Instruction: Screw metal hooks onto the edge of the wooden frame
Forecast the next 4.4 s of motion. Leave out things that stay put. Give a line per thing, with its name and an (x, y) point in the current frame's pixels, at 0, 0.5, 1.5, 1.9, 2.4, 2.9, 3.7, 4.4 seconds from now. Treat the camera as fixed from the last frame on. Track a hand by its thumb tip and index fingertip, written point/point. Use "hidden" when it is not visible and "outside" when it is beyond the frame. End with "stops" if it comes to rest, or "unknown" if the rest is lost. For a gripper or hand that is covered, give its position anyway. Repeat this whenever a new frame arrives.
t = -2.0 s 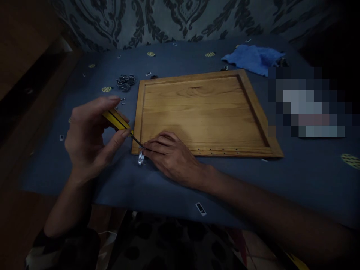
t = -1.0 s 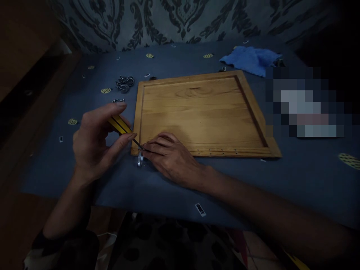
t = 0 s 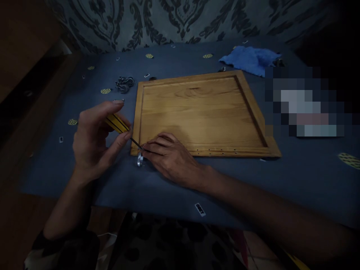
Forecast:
left hand: (139, 145)/(118, 105) (134, 142)/(119, 112) (131, 133)/(117, 101) (132, 135)/(120, 104) (134, 141)/(117, 108) (134, 139)/(119, 108) (132, 138)/(121, 112) (128, 136)/(105, 102)

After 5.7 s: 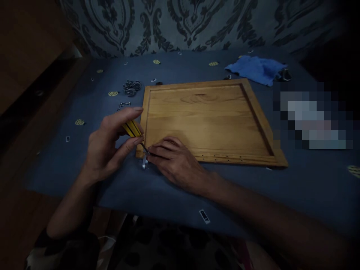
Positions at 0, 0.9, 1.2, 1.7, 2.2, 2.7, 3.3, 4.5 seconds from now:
yellow and black screwdriver: (136, 133) (130, 124) (140, 124) (152, 128) (168, 109) stops
left hand: (139, 141)/(135, 111) (136, 124)/(115, 109) (143, 122)/(130, 118) (151, 128)/(147, 127) (151, 139)/(151, 118) (149, 173)/(145, 137) (148, 172)/(144, 136) (146, 169)/(143, 137)
right hand: (149, 162)/(143, 160) (151, 161)/(143, 160) (152, 161)/(145, 160) (151, 162)/(145, 160) (151, 162)/(144, 161) (152, 163)/(143, 162) (160, 154)/(146, 154) (157, 158)/(145, 157)

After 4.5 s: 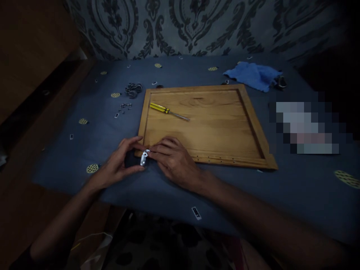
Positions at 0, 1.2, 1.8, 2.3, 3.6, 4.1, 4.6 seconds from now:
left hand: (144, 167)/(142, 137) (137, 146)/(142, 134) (130, 110)/(127, 104) (130, 113)/(127, 108) (146, 117)/(142, 121) (149, 119)/(139, 128) (151, 118)/(140, 129)
right hand: (154, 157)/(144, 156) (163, 148)/(147, 148) (169, 147)/(155, 146) (167, 148)/(154, 149) (145, 124)/(142, 120) (144, 128)/(142, 128) (146, 127)/(145, 129)

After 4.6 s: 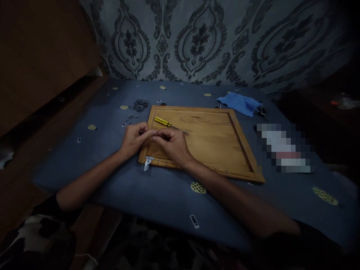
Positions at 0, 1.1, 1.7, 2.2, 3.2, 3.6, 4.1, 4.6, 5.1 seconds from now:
small metal screw: (154, 136) (151, 158) (151, 157) (149, 158) (150, 160) (148, 158) hidden hidden hidden
left hand: (158, 129)/(147, 137) (147, 176)/(150, 156) (147, 172)/(150, 156) stops
right hand: (152, 136)/(151, 138) (152, 158)/(151, 160) (152, 158)/(151, 162) (152, 159)/(148, 162) (152, 161)/(148, 160) (149, 160)/(147, 162) (152, 160)/(145, 161) (153, 159)/(145, 161) (166, 129)/(159, 124)

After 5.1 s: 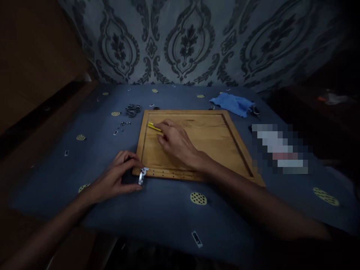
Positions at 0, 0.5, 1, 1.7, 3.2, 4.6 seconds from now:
yellow and black screwdriver: (159, 130) (158, 128) (148, 146) (142, 151) (135, 153) (140, 151)
left hand: (142, 187)/(143, 169) (141, 187)/(143, 168) (142, 188)/(142, 169) (142, 187)/(142, 170) (140, 141)/(134, 130) (136, 147)/(128, 132)
right hand: (159, 137)/(152, 132) (153, 128)/(152, 127) (143, 138)/(147, 142) (139, 147)/(143, 150) (156, 177)/(148, 174) (153, 184)/(141, 176)

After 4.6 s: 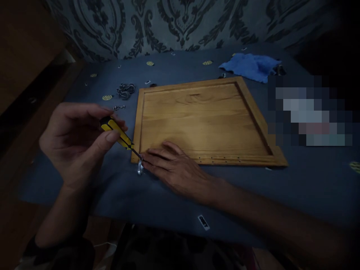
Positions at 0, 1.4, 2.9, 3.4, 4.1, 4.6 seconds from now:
left hand: (121, 132)/(101, 112) (118, 131)/(102, 113) (122, 139)/(110, 117) (126, 140)/(113, 117) (118, 134)/(104, 113) (122, 137)/(107, 113)

